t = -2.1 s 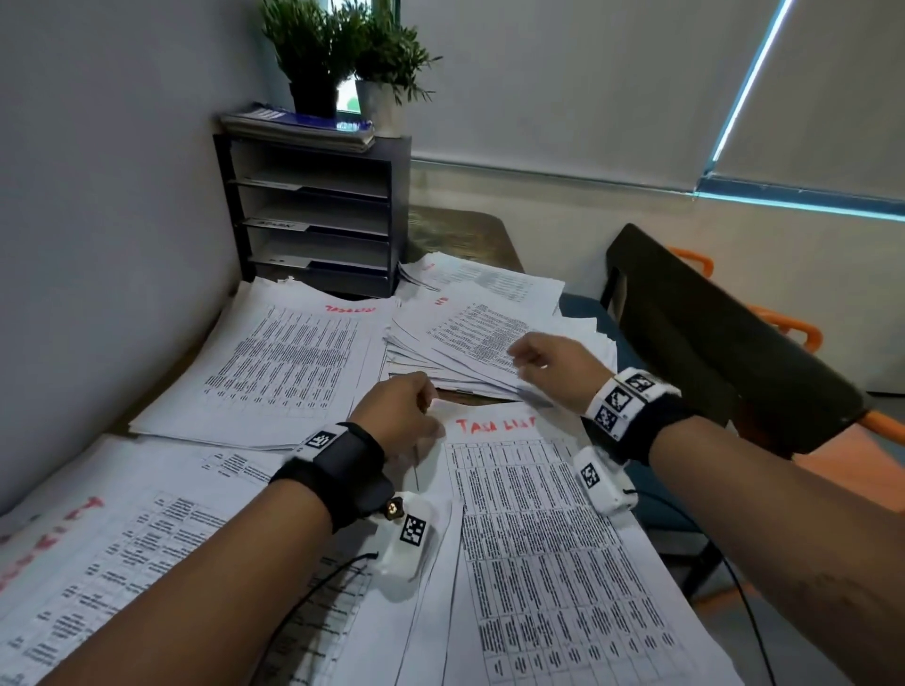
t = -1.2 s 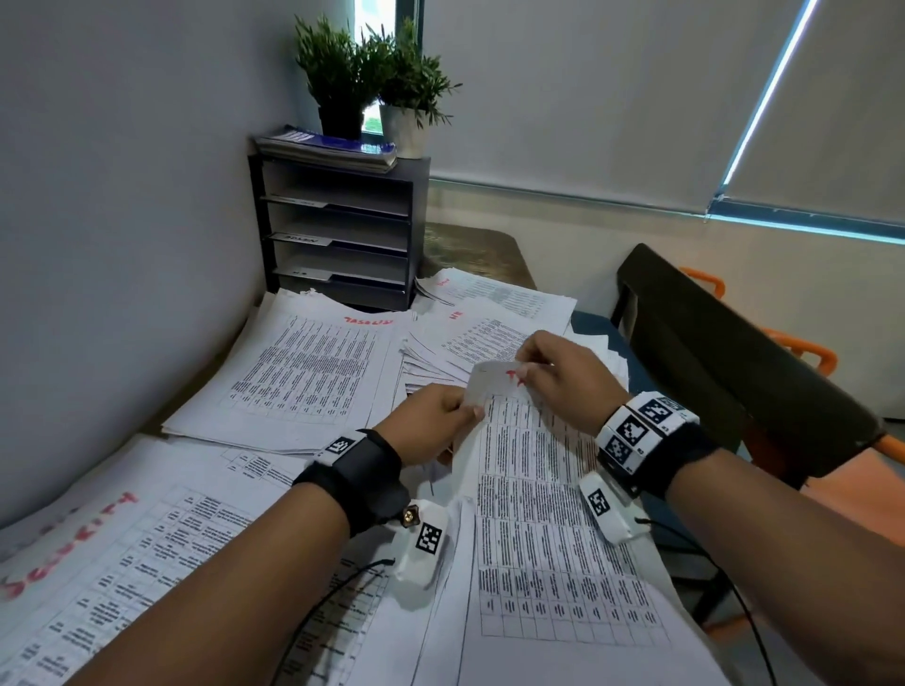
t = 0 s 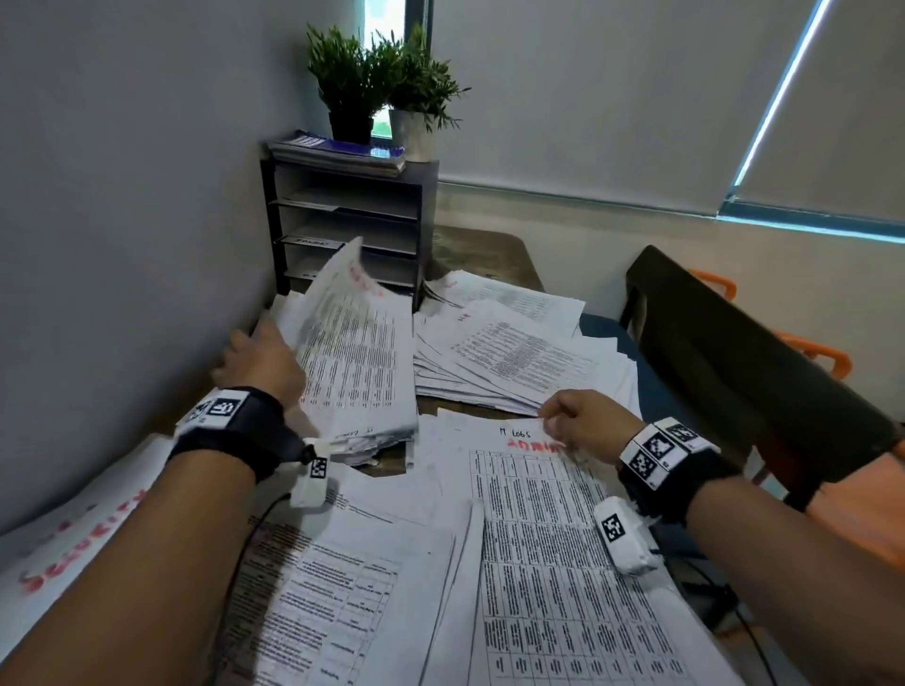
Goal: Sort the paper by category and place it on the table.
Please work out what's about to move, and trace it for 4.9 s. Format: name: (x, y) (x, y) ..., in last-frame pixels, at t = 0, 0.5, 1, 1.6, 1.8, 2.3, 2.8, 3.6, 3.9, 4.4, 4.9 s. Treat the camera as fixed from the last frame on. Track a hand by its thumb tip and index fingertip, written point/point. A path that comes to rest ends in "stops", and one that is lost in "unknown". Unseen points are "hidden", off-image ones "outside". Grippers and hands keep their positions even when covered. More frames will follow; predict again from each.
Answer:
printed sheet marked TASK LIST: (351, 347) (336, 368) stops
printed sheet marked ADMIN and IT LOGS: (563, 566) (563, 566) (563, 566) (555, 541) (562, 537) (562, 487) (512, 395) (515, 283) (502, 292) (506, 301) (506, 301)
left hand: (283, 366)/(268, 329) (460, 437)/(455, 409) (464, 414)/(473, 401) (481, 381)/(480, 385) (500, 414)/(497, 402) (480, 393)/(481, 404) (430, 341)/(431, 330) (451, 327)/(436, 324) (454, 332)/(440, 330) (457, 321)/(457, 320) (484, 413)/(470, 422)
right hand: (552, 424)/(544, 425) (539, 427)/(527, 424) (531, 416)/(520, 399) (541, 399)/(548, 401) (551, 394)/(560, 403) (579, 371)/(616, 341) (573, 388)/(586, 386) (580, 312)/(585, 314) (567, 306)/(567, 304) (510, 339)/(502, 340) (505, 423)/(488, 423)

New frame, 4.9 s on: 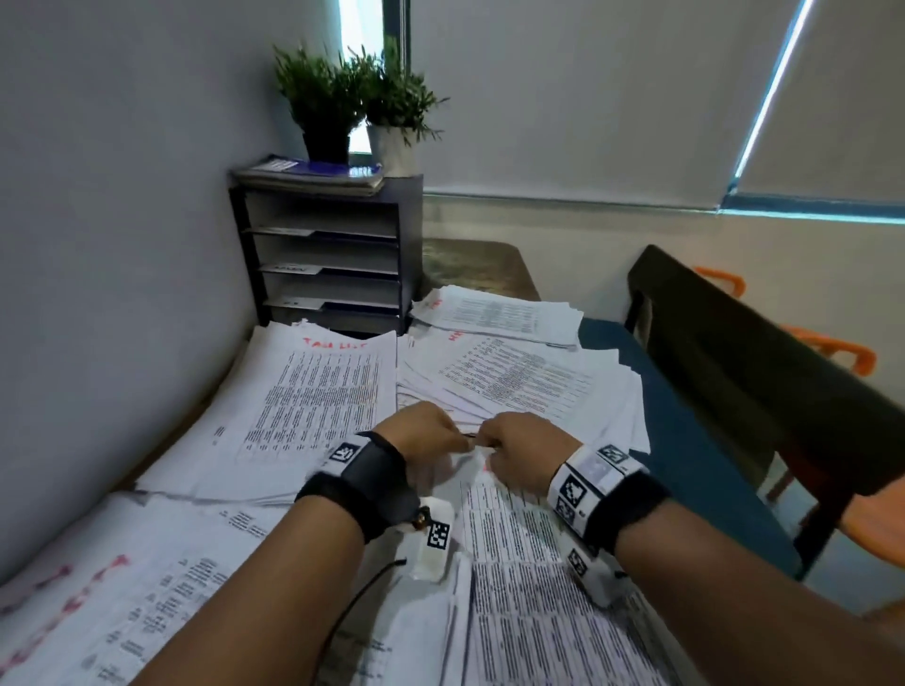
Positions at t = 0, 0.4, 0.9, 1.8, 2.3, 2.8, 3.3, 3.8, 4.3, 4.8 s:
printed sheet marked SECURITY and IT LOGS: (552, 587) (546, 574) (546, 546) (533, 513) (538, 372) (484, 356) (332, 519) (124, 615) stops
left hand: (472, 447)/(459, 456) (474, 448)/(468, 463) (432, 426)/(453, 421) (421, 430)/(438, 423) (400, 381)/(381, 365) (365, 343)/(339, 317) (258, 417)/(273, 380) (271, 568)/(269, 556) (455, 476)/(447, 455) (455, 472)/(454, 447)
right hand: (496, 456)/(478, 457) (519, 418)/(517, 428) (591, 446)/(589, 427) (601, 514)/(585, 490) (614, 427)/(607, 418) (576, 400)/(573, 396) (367, 502)/(371, 495) (445, 454)/(434, 462) (555, 462)/(524, 456) (527, 446)/(511, 436)

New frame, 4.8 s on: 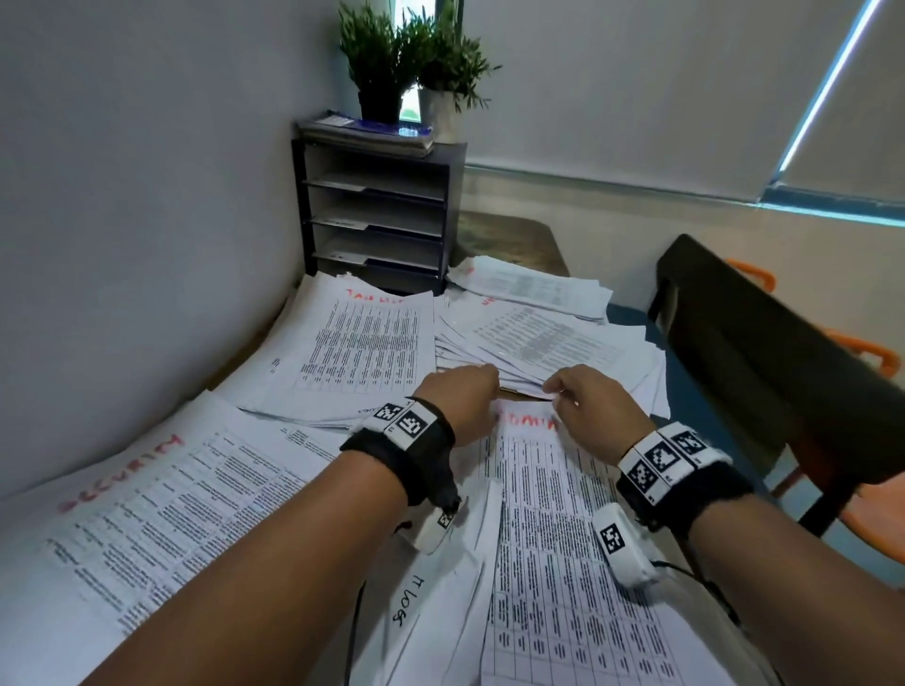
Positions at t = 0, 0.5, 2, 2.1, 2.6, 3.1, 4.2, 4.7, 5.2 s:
printed sheet marked ADMIN: (568, 552) (537, 444) (528, 260) (529, 260) (535, 272) stops
printed sheet marked HR: hidden hidden (565, 457) (565, 457) (565, 457) (565, 457) (518, 364) (530, 307) (543, 329)
left hand: (492, 410)/(491, 389) (467, 332)/(471, 346) (485, 317)/(476, 315) (485, 318)/(475, 316) (499, 315)/(500, 315) (488, 399)/(479, 400) (415, 325)/(420, 338) (447, 328)/(446, 328) (481, 415)/(479, 394)
right hand: (559, 394)/(543, 385) (580, 368)/(619, 323) (589, 311)/(597, 291) (589, 294)/(597, 280) (545, 328)/(538, 333) (513, 426)/(505, 407) (620, 366)/(661, 358) (613, 355)/(615, 356) (618, 346)/(621, 326)

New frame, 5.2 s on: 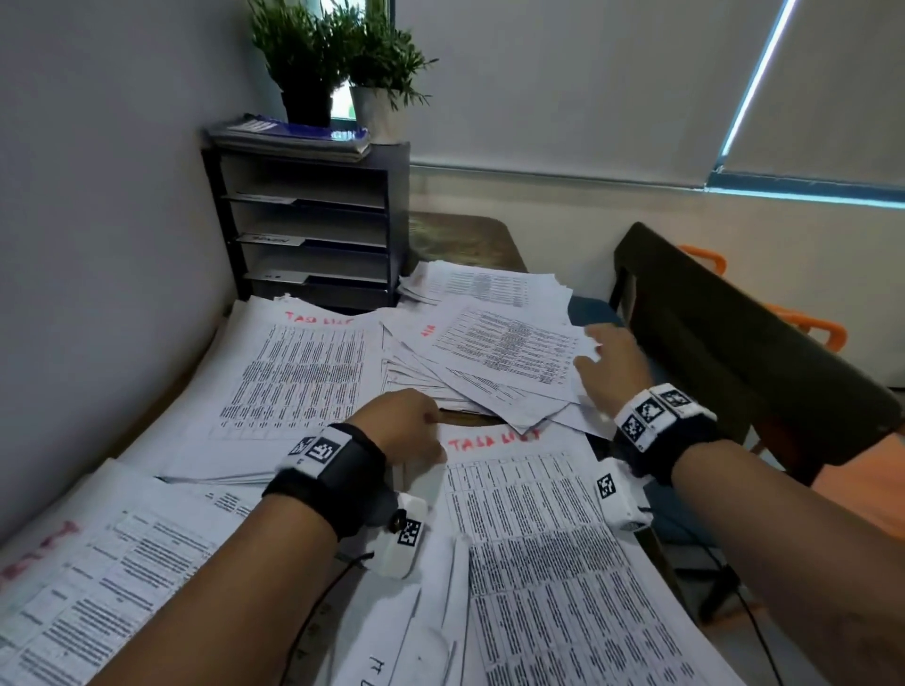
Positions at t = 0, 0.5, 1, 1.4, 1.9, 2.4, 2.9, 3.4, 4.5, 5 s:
printed sheet marked TASK LIST: (552, 566) (545, 563) (553, 567) (567, 598) (531, 469) (365, 347) (271, 385) (234, 453) stops
printed sheet marked SECURITY: hidden hidden hidden hidden (551, 585) (551, 585) (551, 585) (551, 585) (553, 570) (506, 453)
left hand: (441, 452)/(437, 426) (460, 414)/(455, 412) (466, 425)/(466, 423) (485, 430)/(462, 434) (468, 401)/(477, 402) (336, 330)/(335, 321) (228, 365)/(217, 315) (456, 450)/(444, 440) (448, 447)/(456, 449) (383, 356)/(390, 350)
right hand: (582, 359)/(583, 337) (492, 421)/(482, 409) (518, 397)/(513, 390) (538, 402)/(534, 412) (571, 334)/(593, 289) (506, 354)/(498, 350) (473, 393)/(461, 395) (511, 446)/(494, 444) (560, 394)/(542, 377) (587, 423)/(575, 415)

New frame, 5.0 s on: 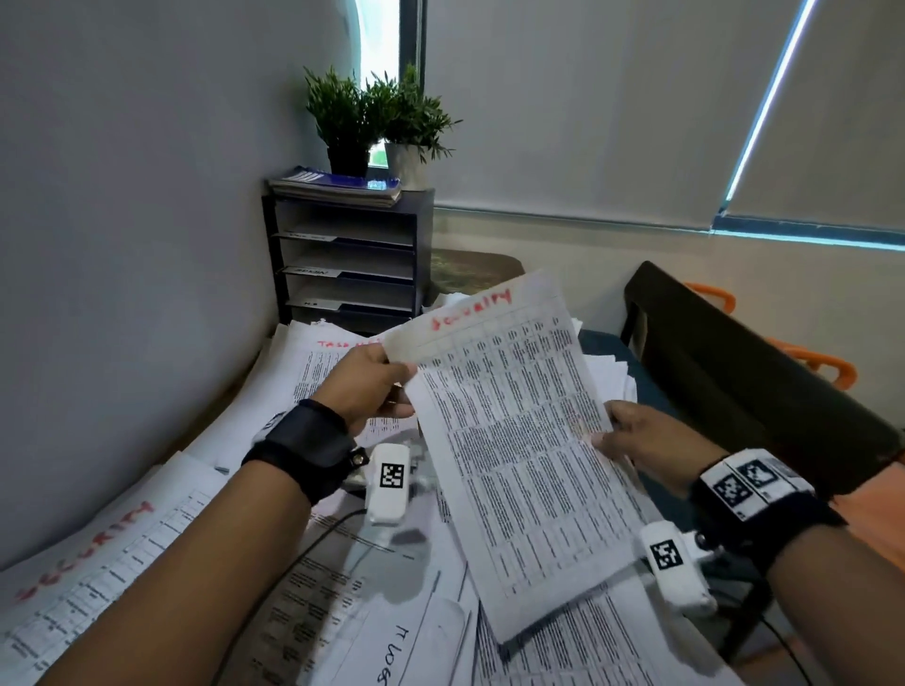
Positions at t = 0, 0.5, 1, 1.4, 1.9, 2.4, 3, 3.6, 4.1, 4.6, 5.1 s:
printed sheet marked SECURITY: (516, 450) (404, 472) (353, 513) (225, 517) stops
printed sheet marked HR: (580, 644) (580, 644) (580, 644) (580, 644) (580, 644) (520, 571) (460, 421) (504, 356) (508, 368) stops
printed sheet marked ADMIN: hidden hidden hidden hidden hidden hidden (546, 571) (546, 571) (546, 571) (543, 557) (525, 439)
left hand: (411, 370)/(418, 365) (377, 327)/(370, 314) (389, 323)/(382, 308) (463, 484)/(456, 453) (438, 472)/(433, 451) (466, 417)/(457, 436) (354, 345)/(373, 356) (424, 401)/(419, 398) (450, 454)/(446, 432) (472, 428)/(458, 427) (449, 383)/(457, 386)
right hand: (590, 434)/(579, 428) (466, 418)/(467, 424) (411, 449)/(411, 457) (526, 452)/(505, 452) (514, 461)/(494, 443) (515, 429)/(514, 400) (538, 415)/(545, 403) (600, 381)/(607, 377) (550, 362)/(552, 342) (501, 429)/(505, 435) (571, 353)/(593, 316)

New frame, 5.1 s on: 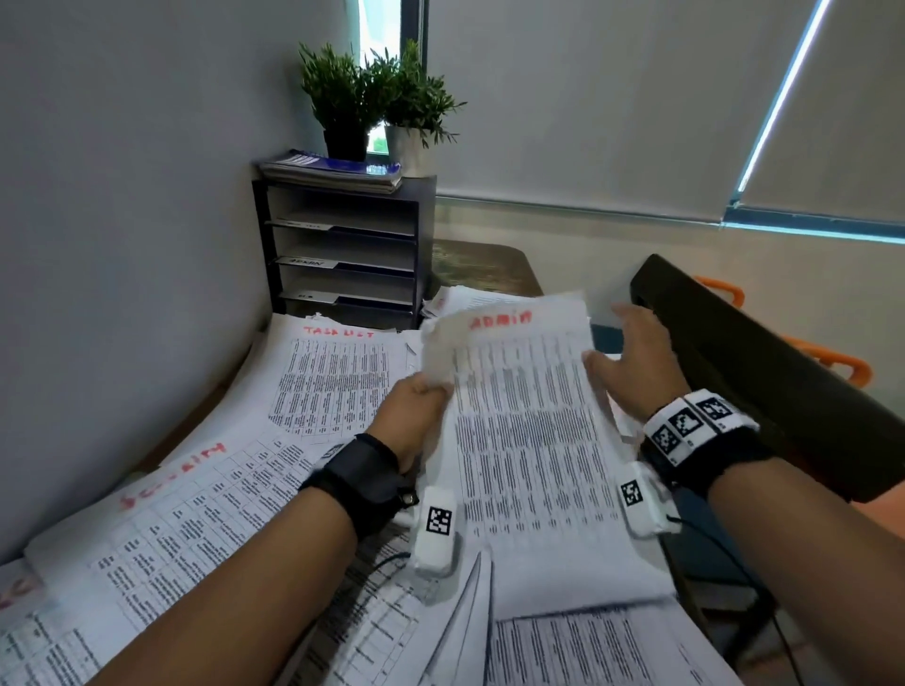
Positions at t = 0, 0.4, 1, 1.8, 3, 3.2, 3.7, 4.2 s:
printed sheet marked ADMIN: (534, 446) (495, 358) (496, 328) (506, 311) (506, 311) (506, 311) (506, 311) hidden
printed sheet marked ADMIN: (580, 648) (580, 648) (580, 648) (580, 648) (580, 648) (553, 593) (551, 541) (510, 334)
left hand: (453, 385)/(461, 388) (424, 354)/(434, 354) (444, 352)/(436, 343) (457, 363)/(442, 354) (461, 481)/(460, 443) (465, 470)/(454, 462) (460, 403)/(465, 418) (412, 318)/(417, 312)
right hand: (585, 353)/(609, 314) (587, 378)/(574, 367) (573, 358)/(572, 362) (530, 335)/(516, 336) (513, 452)/(508, 455) (517, 445)/(520, 448) (570, 395)/(599, 355) (610, 348)/(656, 359)

